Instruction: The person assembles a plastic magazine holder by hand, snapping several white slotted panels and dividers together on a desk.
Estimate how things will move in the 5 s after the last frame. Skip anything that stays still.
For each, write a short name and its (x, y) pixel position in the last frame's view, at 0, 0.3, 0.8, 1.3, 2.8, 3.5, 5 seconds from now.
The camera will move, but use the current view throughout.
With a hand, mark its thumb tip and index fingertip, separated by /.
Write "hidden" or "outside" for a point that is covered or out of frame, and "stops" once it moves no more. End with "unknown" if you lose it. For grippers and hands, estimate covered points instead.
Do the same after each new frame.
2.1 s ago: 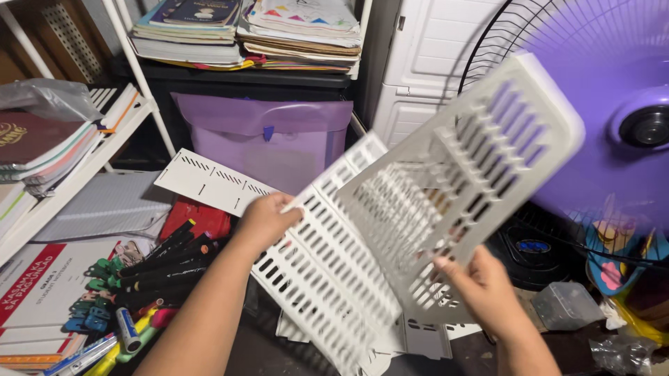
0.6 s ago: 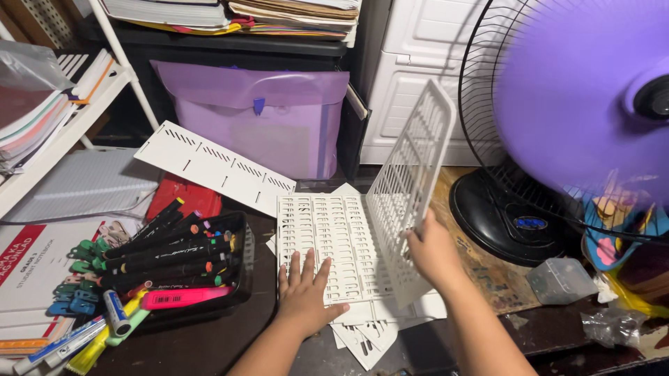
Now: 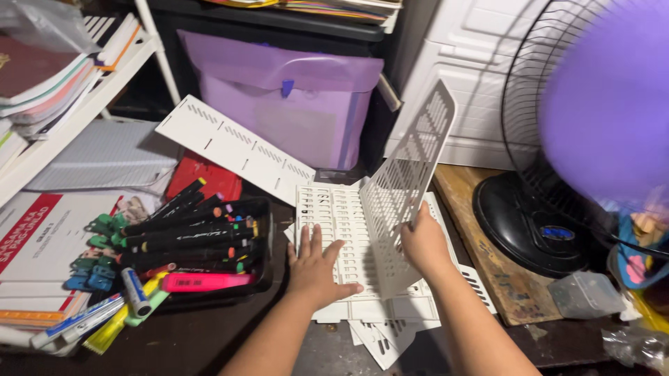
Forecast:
white rectangular slotted back panel: (343, 240) (343, 240) (367, 241) (380, 261) (251, 170) stops
white grooved base panel: (376, 307) (376, 307) (376, 307) (376, 307) (368, 248) (373, 255) (373, 241)
white slotted divider with rounded top: (408, 193) (398, 190) (443, 193) (498, 191) (419, 204) (402, 189) (447, 252)
left hand: (360, 293)/(341, 242) (358, 294)/(340, 241) (353, 345)/(371, 272) (348, 322)/(367, 287) (336, 288)/(333, 241) (358, 304)/(336, 250) (355, 291)/(325, 242)
right hand: (406, 227)/(413, 205) (399, 226)/(408, 202) (461, 243)/(461, 214) (505, 256)/(512, 222) (416, 236)/(432, 208) (414, 224)/(422, 192) (464, 278)/(460, 238)

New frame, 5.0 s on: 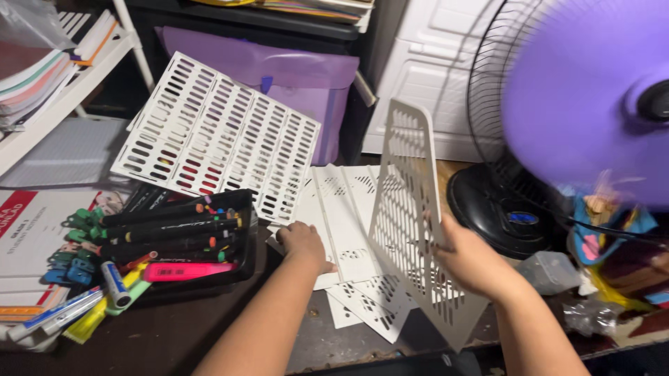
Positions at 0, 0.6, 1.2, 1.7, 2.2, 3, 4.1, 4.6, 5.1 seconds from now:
white grooved base panel: (350, 221) (355, 227) (351, 226) (351, 226) (351, 226) (351, 226) (351, 226) (373, 224) (357, 224)
white slotted divider with rounded top: (416, 225) (451, 278) (429, 265) (392, 188) (382, 167) (397, 171) stops
white curved slotted divider: (345, 309) (345, 309) (345, 309) (345, 309) (345, 309) (345, 309) (411, 284) (414, 281) (405, 285)
left hand: (335, 271)/(306, 228) (334, 269)/(306, 229) (332, 270)/(311, 226) (331, 273)/(312, 226) (331, 252)/(319, 229) (118, 140)/(133, 162) (245, 167)/(217, 134) (331, 287)/(329, 241) (311, 280)/(309, 242)
right hand: (431, 247)/(428, 213) (432, 284)/(435, 251) (420, 293)/(425, 251) (387, 215)/(398, 185) (378, 200)/(398, 170) (393, 210)/(413, 181) (423, 250)/(428, 238) (429, 274)/(443, 267) (410, 290)/(426, 245)

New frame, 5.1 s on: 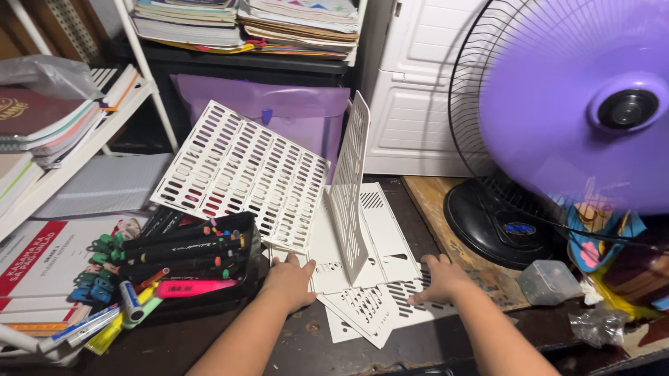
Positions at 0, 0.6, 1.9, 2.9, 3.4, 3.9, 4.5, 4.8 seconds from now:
white grooved base panel: (355, 240) (347, 242) (324, 251) stops
white curved slotted divider: (406, 300) (466, 278) (393, 219) (404, 253) (395, 262) (406, 254) (403, 263) (397, 270)
left hand: (313, 297)/(311, 260) (306, 301)/(302, 260) (411, 208)/(374, 189) (325, 291)/(325, 257) (328, 291)/(327, 253) (329, 290)/(327, 253) (327, 293)/(329, 253) (333, 292)/(329, 254)
right hand: (411, 305)/(426, 259) (506, 256)/(510, 249) (409, 253)/(410, 224) (431, 301)/(434, 253) (419, 309)/(416, 259) (425, 297)/(438, 254) (418, 272)/(422, 239) (414, 280)/(414, 239)

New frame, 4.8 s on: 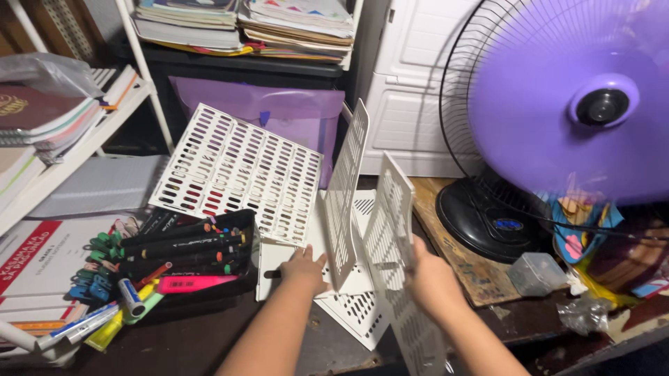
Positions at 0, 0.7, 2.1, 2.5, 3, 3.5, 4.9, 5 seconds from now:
white grooved base panel: (322, 247) (322, 247) (322, 247) (322, 247) (323, 247) (325, 251) (337, 243) (337, 243)
white curved slotted divider: (395, 261) (435, 291) (381, 210) (375, 189) (379, 207) stops
white curved slotted divider: hidden hidden hidden hidden hidden hidden (509, 135) (525, 91)
white curved slotted divider: (353, 313) (353, 313) (353, 313) (353, 313) (353, 313) (346, 308) (476, 178) (468, 138)
left hand: (329, 288)/(325, 251) (337, 279)/(323, 246) (328, 286)/(317, 246) (328, 287)/(317, 246) (325, 291)/(316, 247) (301, 299)/(298, 289) (332, 267)/(332, 266) (297, 219)/(299, 212)
right hand: (410, 273)/(410, 234) (431, 309)/(431, 265) (385, 229)/(386, 199) (369, 206)/(368, 180) (392, 210)/(400, 206) (332, 324)/(377, 290) (529, 225)/(542, 193) (524, 208)/(545, 177)

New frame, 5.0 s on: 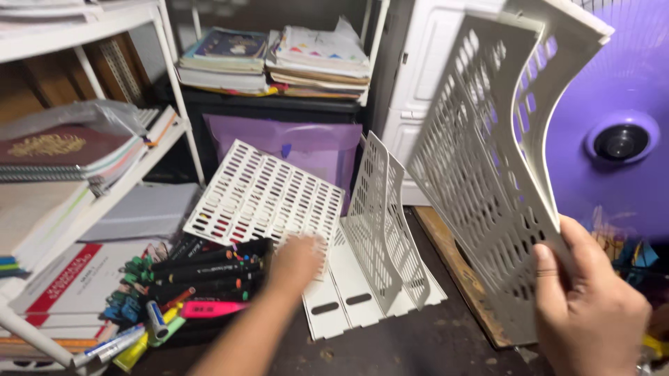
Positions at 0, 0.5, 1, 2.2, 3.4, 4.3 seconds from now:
white rectangular slotted back panel: (267, 204) (274, 210) (239, 203) (143, 245) stops
narrow white front strip: hidden hidden (296, 225) (276, 210) (135, 222) (135, 222)
white curved slotted divider: (533, 136) (402, 159) (433, 138) (395, 195) (371, 236) (346, 259)
white curved slotted divider: (481, 178) (368, 195) (391, 175) (369, 220) (334, 243) (296, 238)
left hand: (317, 250)/(319, 243) (217, 213)/(208, 210) (150, 241)/(159, 239) (222, 199)/(220, 202) (321, 290)/(320, 285) (305, 292)/(315, 249)
right hand: (539, 248)/(559, 218) (426, 249)/(434, 224) (441, 235)/(451, 215) (413, 268)/(422, 251) (362, 317)/(366, 299) (340, 293)/(342, 286)

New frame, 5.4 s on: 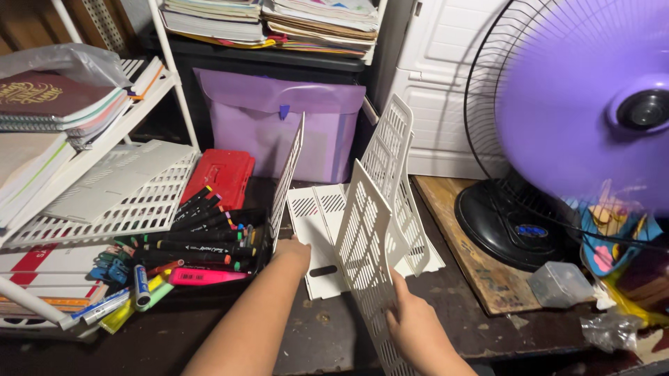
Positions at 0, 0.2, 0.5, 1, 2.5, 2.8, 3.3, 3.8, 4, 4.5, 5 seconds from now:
white curved slotted divider: (368, 261) (375, 270) (384, 290) (365, 260) (345, 211) (326, 190) (327, 172) stops
white curved slotted divider: (285, 193) (285, 193) (285, 193) (285, 193) (285, 193) (285, 193) (301, 191) (308, 204) (335, 211) (338, 251) (342, 275)
left hand: (299, 258)/(307, 243) (300, 259)/(307, 245) (297, 264)/(303, 249) (299, 260)/(299, 244) (307, 283)/(309, 243) (304, 283)/(309, 245) (300, 238)/(297, 233) (313, 219)/(310, 184) (339, 229)/(337, 197) (310, 269)/(311, 252) (311, 281)/(311, 267)
right hand: (389, 313)/(391, 265) (396, 323)/(399, 273) (404, 345)/(404, 287) (379, 284)/(378, 243) (358, 243)/(359, 209) (345, 221)/(347, 190) (354, 220)/(367, 192) (324, 244)/(317, 210) (337, 262)/(342, 208) (364, 293)/(366, 246) (373, 331)/(371, 272)

